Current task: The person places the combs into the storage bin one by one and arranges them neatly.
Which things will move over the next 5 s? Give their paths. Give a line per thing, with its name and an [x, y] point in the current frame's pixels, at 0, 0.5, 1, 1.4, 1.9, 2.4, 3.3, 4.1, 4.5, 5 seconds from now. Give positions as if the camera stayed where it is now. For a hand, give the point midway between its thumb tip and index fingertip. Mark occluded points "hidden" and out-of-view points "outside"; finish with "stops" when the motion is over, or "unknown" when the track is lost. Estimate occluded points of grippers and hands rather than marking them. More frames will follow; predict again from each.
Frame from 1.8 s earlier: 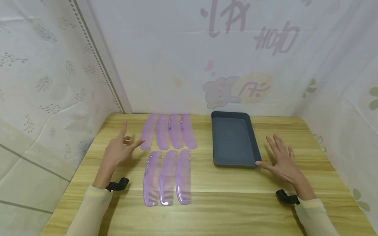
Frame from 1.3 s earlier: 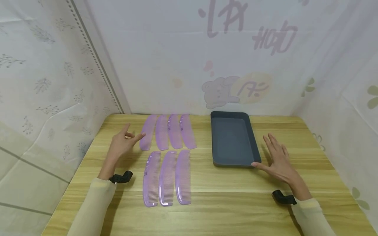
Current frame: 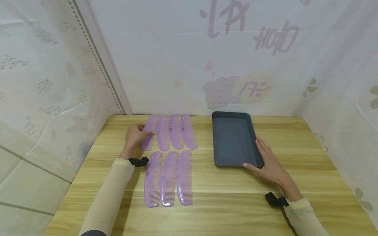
translucent purple comb: [149, 132] [149, 132] [148, 133] [148, 134] [148, 133] [149, 132] [162, 130] [176, 131] [182, 130] [191, 131]
left hand: [142, 130] [142, 131] [141, 130] [139, 131] [138, 130] [139, 128] [153, 127] [166, 127] [173, 126] [183, 127]

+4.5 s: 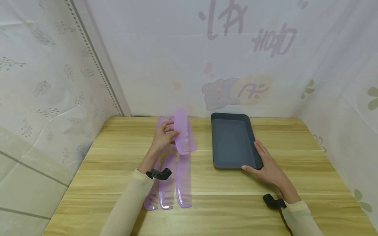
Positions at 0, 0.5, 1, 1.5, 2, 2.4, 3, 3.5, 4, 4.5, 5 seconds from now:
translucent purple comb: [181, 132] [190, 132] [201, 135] [209, 135] [215, 135] [220, 135] [227, 134] [233, 136] [238, 137] [239, 137] [243, 138]
left hand: [172, 127] [182, 128] [192, 130] [201, 130] [208, 130] [212, 129] [219, 128] [225, 130] [230, 131] [232, 132] [235, 133]

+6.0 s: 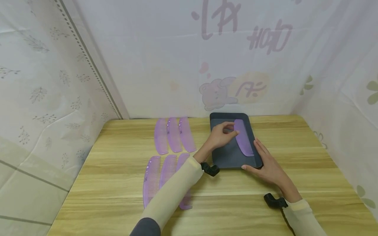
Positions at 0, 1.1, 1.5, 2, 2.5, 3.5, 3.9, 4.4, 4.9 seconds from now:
left hand: [233, 128] [214, 123] [203, 121] [187, 119] [173, 121] [156, 125] [154, 130] [154, 133] [153, 133]

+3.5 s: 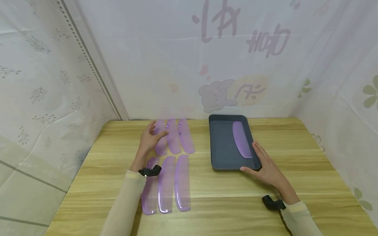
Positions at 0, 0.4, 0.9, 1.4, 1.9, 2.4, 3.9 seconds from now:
translucent purple comb: [161, 138] [161, 138] [160, 138] [159, 138] [157, 138] [158, 138] [176, 134]
left hand: [155, 126] [153, 131] [153, 134] [152, 134] [148, 133] [148, 133] [166, 129]

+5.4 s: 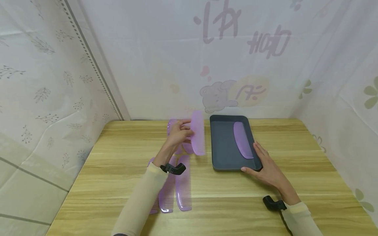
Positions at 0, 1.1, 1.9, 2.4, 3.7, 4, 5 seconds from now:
translucent purple comb: [198, 133] [214, 135] [221, 136] [225, 136] [228, 140] stops
left hand: [188, 127] [205, 128] [212, 129] [216, 128] [223, 132] [222, 132] [219, 127]

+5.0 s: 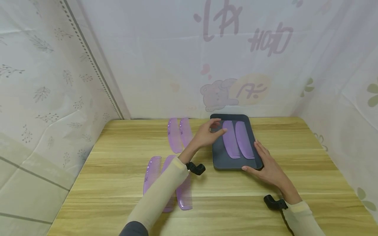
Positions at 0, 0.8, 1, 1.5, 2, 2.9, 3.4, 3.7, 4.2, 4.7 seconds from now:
left hand: [220, 125] [195, 120] [189, 120] [177, 123] [169, 126] [167, 131] [166, 133] [164, 132] [163, 130] [170, 129]

